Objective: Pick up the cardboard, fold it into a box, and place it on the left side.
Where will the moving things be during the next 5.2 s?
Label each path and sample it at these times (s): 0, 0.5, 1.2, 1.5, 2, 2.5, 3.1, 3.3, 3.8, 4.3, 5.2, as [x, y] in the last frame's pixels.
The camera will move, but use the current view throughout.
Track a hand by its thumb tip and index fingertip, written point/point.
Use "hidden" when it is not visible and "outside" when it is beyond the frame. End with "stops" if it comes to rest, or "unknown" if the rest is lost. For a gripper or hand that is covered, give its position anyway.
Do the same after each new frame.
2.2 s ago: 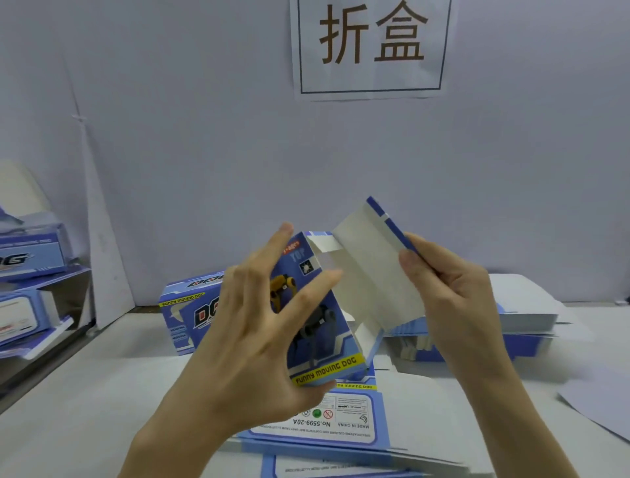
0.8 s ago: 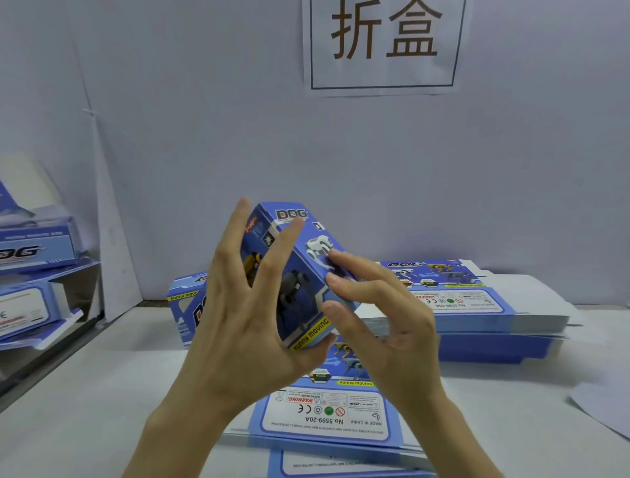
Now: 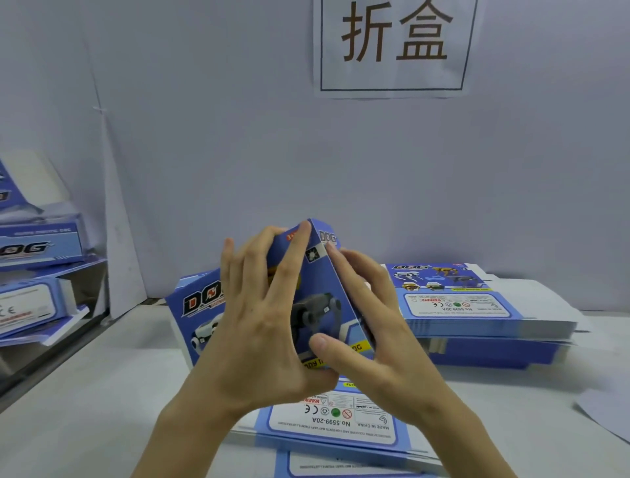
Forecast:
blue DOG toy box: [281, 301] [298, 291] [346, 349] [351, 355] [338, 354] [342, 359] [343, 358] [347, 358] [344, 361] [352, 357] [354, 362]
left hand: [345, 355]/[309, 228] [350, 358]/[317, 242] [341, 362]/[311, 280] [341, 350]/[303, 266] [333, 347]/[320, 300] [276, 287]/[275, 235] [268, 299]/[271, 292] [273, 332]/[291, 302] [340, 335]/[290, 289] [344, 357]/[324, 314] [348, 347]/[323, 311]
right hand: [315, 337]/[325, 248] [349, 300]/[392, 229] [405, 272]/[382, 252] [409, 262]/[386, 262] [382, 302]/[345, 319] [402, 280]/[373, 279] [412, 284]/[385, 283] [418, 297]/[388, 274] [412, 294]/[393, 275] [353, 229]/[353, 233] [357, 231]/[351, 210]

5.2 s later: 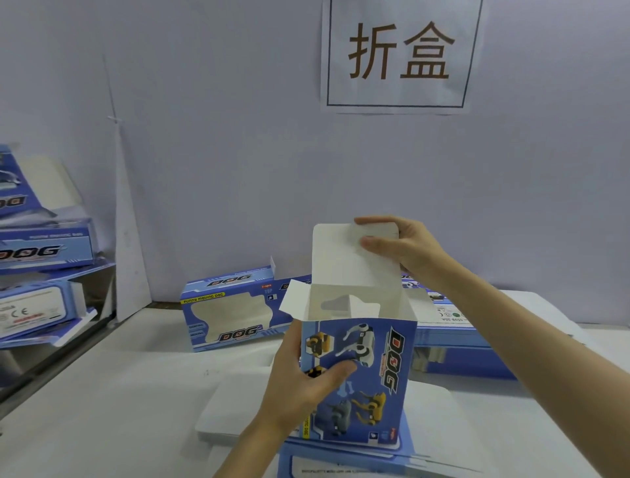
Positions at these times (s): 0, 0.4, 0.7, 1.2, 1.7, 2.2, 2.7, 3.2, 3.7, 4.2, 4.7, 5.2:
blue DOG toy box: [356, 370] [354, 366] [355, 366] [241, 321] outside hidden hidden hidden hidden hidden hidden hidden
blue DOG toy box with window: [238, 309] [238, 309] [238, 309] [238, 309] [238, 309] [252, 307] [205, 257] hidden hidden hidden hidden hidden
blue DOG cardboard box blank: [346, 442] [346, 442] [346, 442] [346, 442] [346, 442] [346, 442] [346, 442] [346, 442] [333, 389] [335, 403] [333, 408] [337, 403]
left hand: [351, 355]/[327, 319] [346, 363]/[327, 319] [348, 387]/[323, 333] [235, 359]/[234, 349] [16, 128]/[48, 147] [211, 321]/[208, 284] [153, 264]/[144, 266] [260, 340]/[244, 350] [293, 368]/[270, 369] [298, 377]/[279, 351] [294, 371]/[274, 347] [293, 353]/[276, 321]
right hand: [360, 242]/[355, 222] [364, 225]/[351, 226] [356, 238]/[353, 233] [379, 250]/[371, 231] [253, 395]/[249, 372] [257, 402]/[251, 379] [273, 376]/[270, 357] [290, 369]/[289, 352] [300, 380]/[293, 378] [333, 364]/[341, 354] [326, 372]/[349, 348] [347, 346]/[362, 355]

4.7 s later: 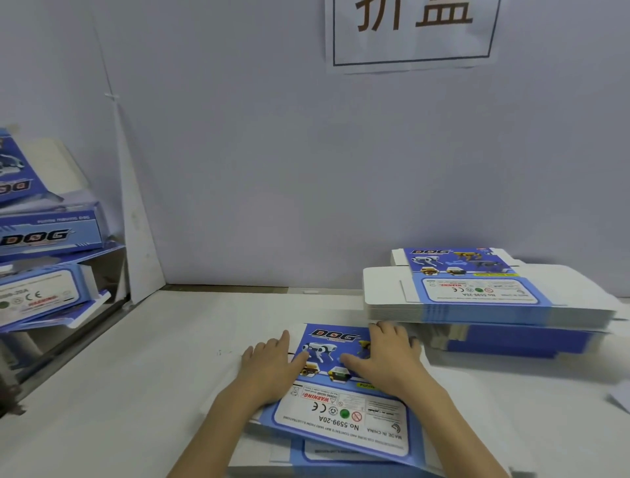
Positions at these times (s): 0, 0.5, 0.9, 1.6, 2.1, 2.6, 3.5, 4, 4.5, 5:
blue DOG cardboard box blank: [345, 389] [343, 387] [353, 274] [345, 242] [342, 238] [336, 256] [341, 250] [334, 243] [354, 210] [359, 223]
left hand: [306, 350]/[286, 326] [305, 332]/[287, 300] [303, 275]/[270, 239] [312, 253]/[270, 206] [346, 269]/[241, 203] [361, 278]/[298, 214] [292, 249]/[279, 237] [314, 257]/[318, 233] [302, 251]/[297, 228] [333, 306]/[306, 233]
right hand: [340, 351]/[364, 326] [360, 324]/[377, 334] [428, 247]/[417, 259] [405, 240]/[413, 217] [369, 245]/[410, 200] [351, 256]/[371, 208] [402, 246]/[389, 236] [349, 271]/[341, 263] [387, 241]/[430, 193] [463, 216]/[404, 220]

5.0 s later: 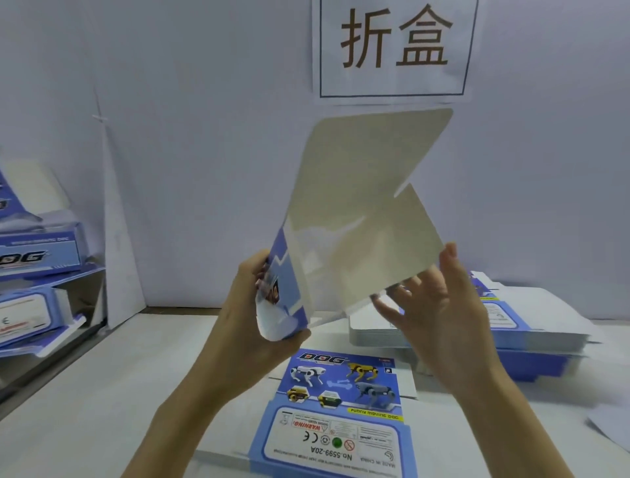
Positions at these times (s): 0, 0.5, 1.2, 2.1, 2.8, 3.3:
blue DOG cardboard box blank: [340, 256] [347, 288] [369, 283] [319, 299] [334, 295] [335, 294]
left hand: [316, 335]/[290, 261] [327, 350]/[286, 266] [339, 309]/[318, 250] [268, 283]/[264, 321] unknown
right hand: [440, 248]/[385, 250] [445, 261]/[387, 252] [417, 272]/[420, 311] [361, 294]/[356, 309] [428, 233]/[410, 244] [408, 271]/[391, 253]

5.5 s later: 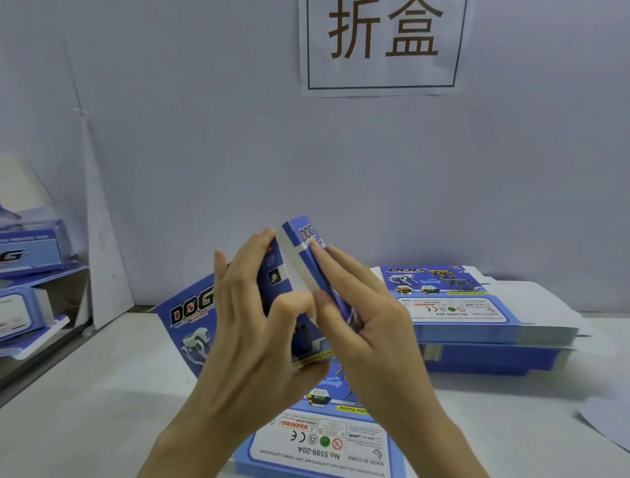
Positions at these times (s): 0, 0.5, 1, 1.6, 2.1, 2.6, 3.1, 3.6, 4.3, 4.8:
blue DOG cardboard box blank: [276, 301] [276, 305] [252, 307] [272, 354] [301, 373] [305, 345] [306, 269] [318, 291] [326, 352] [336, 353]
right hand: [314, 292]/[303, 241] [311, 289]/[291, 253] [319, 299]/[311, 263] [378, 264]/[370, 226] [382, 260]/[359, 259] [362, 284]/[354, 221] [323, 335]/[346, 238] [367, 263]/[421, 175] [374, 269]/[350, 272] [400, 274]/[364, 282]

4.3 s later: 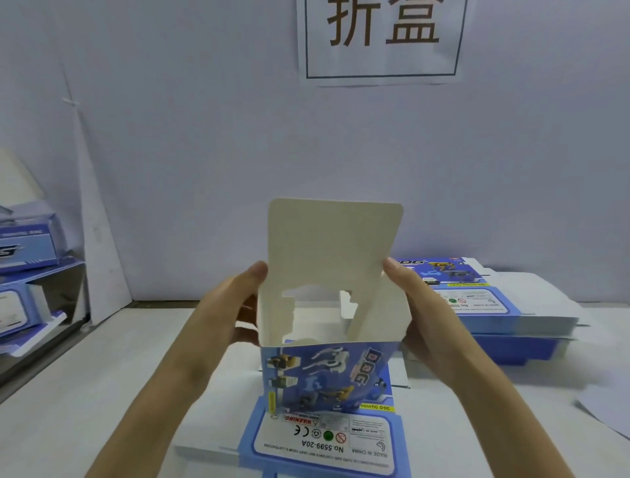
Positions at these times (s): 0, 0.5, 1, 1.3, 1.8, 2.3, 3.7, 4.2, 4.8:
blue DOG cardboard box blank: [330, 345] [340, 346] [321, 350] [311, 351] [320, 364] [325, 362] [330, 356] [324, 349] [293, 299]
left hand: [260, 271]/[283, 284] [269, 294]/[289, 284] [259, 305]/[288, 303] [240, 292]/[282, 299] [317, 383]/[312, 328] [327, 380]/[306, 328] [327, 375]/[311, 349] [313, 365]/[311, 353] [264, 327]/[286, 328]
right hand: [377, 260]/[353, 264] [404, 265]/[367, 274] [376, 271]/[371, 304] [357, 314]/[357, 274] [375, 235]/[373, 221] [359, 320]/[364, 334] [378, 197]/[378, 174] [336, 378]/[364, 322] [328, 321]/[336, 276]

